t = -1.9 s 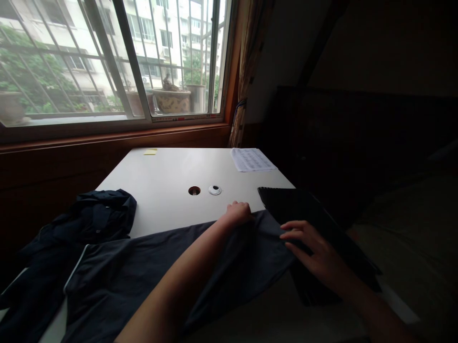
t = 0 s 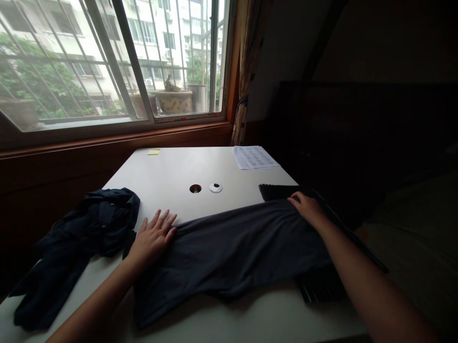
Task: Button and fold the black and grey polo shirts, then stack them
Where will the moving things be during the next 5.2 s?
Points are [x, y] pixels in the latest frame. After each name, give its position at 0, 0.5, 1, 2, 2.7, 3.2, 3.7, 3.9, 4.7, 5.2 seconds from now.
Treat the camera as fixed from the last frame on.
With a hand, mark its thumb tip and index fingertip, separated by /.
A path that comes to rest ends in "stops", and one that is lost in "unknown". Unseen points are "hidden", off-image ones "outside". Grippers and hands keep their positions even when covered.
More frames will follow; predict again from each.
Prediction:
grey polo shirt: [225, 252] [225, 257] [221, 256] [219, 270] [219, 270] [219, 270] [219, 270] [219, 270] [221, 264] [225, 259]
left hand: [174, 231]/[177, 216] [145, 234]/[146, 228] [145, 231]/[144, 232] [158, 243]/[165, 230] [183, 255]/[193, 238] [187, 263]/[197, 242] [172, 267]/[186, 250] [171, 268]/[186, 250] [284, 293]/[290, 263] [269, 328]/[286, 301]
right hand: [288, 199]/[290, 200] [262, 200]/[260, 198] [173, 257]/[167, 233] [185, 270]/[179, 242] [199, 325]/[189, 283] [255, 273]/[250, 246] [265, 227]/[266, 211] [284, 218]/[282, 205] [302, 215]/[307, 210] [301, 210]/[311, 217]

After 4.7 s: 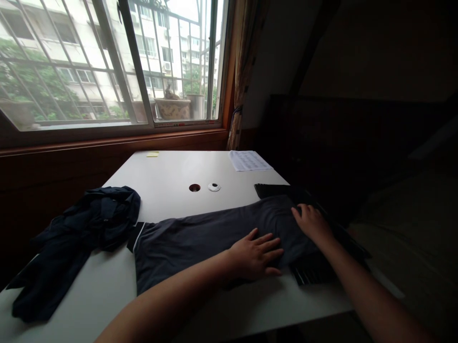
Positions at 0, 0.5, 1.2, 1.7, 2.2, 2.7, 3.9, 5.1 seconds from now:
grey polo shirt: [225, 240] [228, 236] [237, 243] [240, 243] [236, 243] [233, 244] [190, 264] [220, 239]
left hand: [280, 276]/[285, 250] [268, 306]/[283, 281] [246, 260]/[252, 242] [242, 261]/[249, 244] [262, 293]/[270, 266] [219, 258]/[227, 239] [155, 225]/[162, 215] [191, 224]/[188, 226]
right hand: [294, 210]/[298, 205] [293, 205]/[302, 211] [308, 227]/[318, 233] [330, 238]/[339, 245] unknown

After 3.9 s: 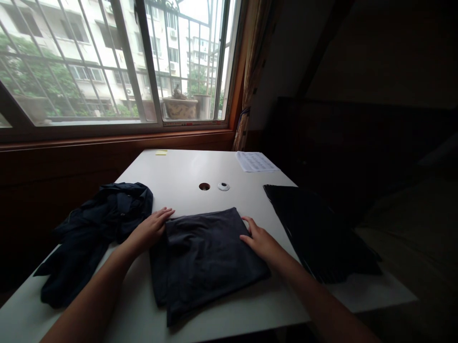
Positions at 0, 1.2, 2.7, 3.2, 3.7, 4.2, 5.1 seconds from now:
grey polo shirt: [210, 259] [237, 236] [236, 234] [226, 236] [228, 244] stops
left hand: [169, 222]/[175, 212] [204, 222]/[200, 224] [206, 205]/[202, 209] [182, 210]/[181, 209] [205, 215]/[211, 207] [223, 234]/[222, 214] [241, 316]/[253, 275]
right hand: [243, 236]/[240, 219] [244, 285]/[246, 286] [250, 263]/[243, 260] [205, 292]/[197, 289] [234, 231]/[227, 223] [244, 239]/[242, 218] [229, 206]/[229, 196]

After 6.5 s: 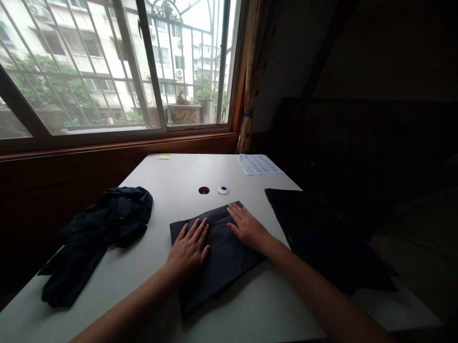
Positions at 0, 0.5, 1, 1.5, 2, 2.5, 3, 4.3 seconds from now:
left hand: [208, 246]/[211, 225] [208, 248]/[211, 227] [214, 299]/[228, 269] [224, 339]/[244, 313] [218, 307]/[228, 305] [202, 311]/[204, 308] [199, 313]/[200, 312] [204, 315]/[195, 318]
right hand: [229, 225]/[227, 210] [251, 242]/[248, 222] [254, 241]/[250, 223] stops

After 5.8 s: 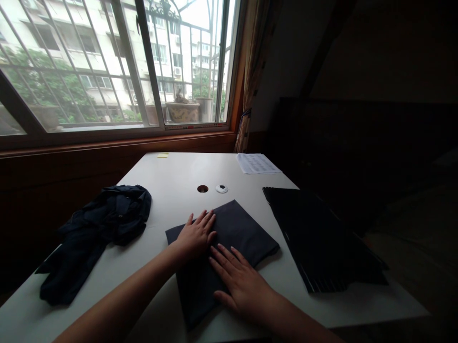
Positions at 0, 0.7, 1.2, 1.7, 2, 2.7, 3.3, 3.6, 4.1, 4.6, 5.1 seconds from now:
left hand: [215, 233]/[217, 217] [220, 225]/[218, 210] [202, 214]/[200, 203] unknown

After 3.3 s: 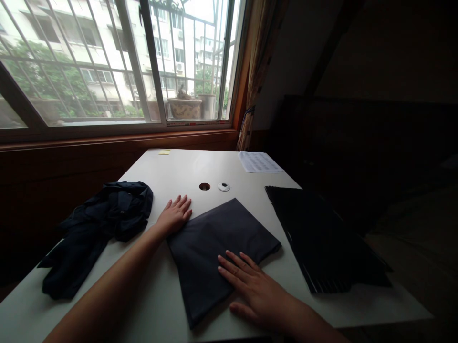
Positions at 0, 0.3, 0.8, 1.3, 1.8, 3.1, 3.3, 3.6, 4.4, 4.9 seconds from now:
grey polo shirt: [218, 250] [218, 250] [218, 250] [218, 250] [218, 250] [218, 250] [218, 250] [218, 250] [217, 242] [214, 220]
left hand: [191, 211]/[191, 201] [196, 210]/[199, 196] [227, 249]/[231, 228] [222, 248]/[223, 226] [215, 249]/[215, 229] [224, 239]/[223, 218] [212, 244]/[213, 219] [191, 247]/[195, 227] [170, 249]/[193, 248] [180, 221]/[191, 220]
right hand: [233, 311]/[218, 270] [245, 257]/[236, 235] [249, 244]/[247, 223] [249, 244]/[247, 223] [249, 244]/[247, 223] [250, 244]/[247, 222] [249, 244]/[247, 223] [250, 244]/[247, 223] [255, 262]/[247, 235] [239, 243]/[235, 225]

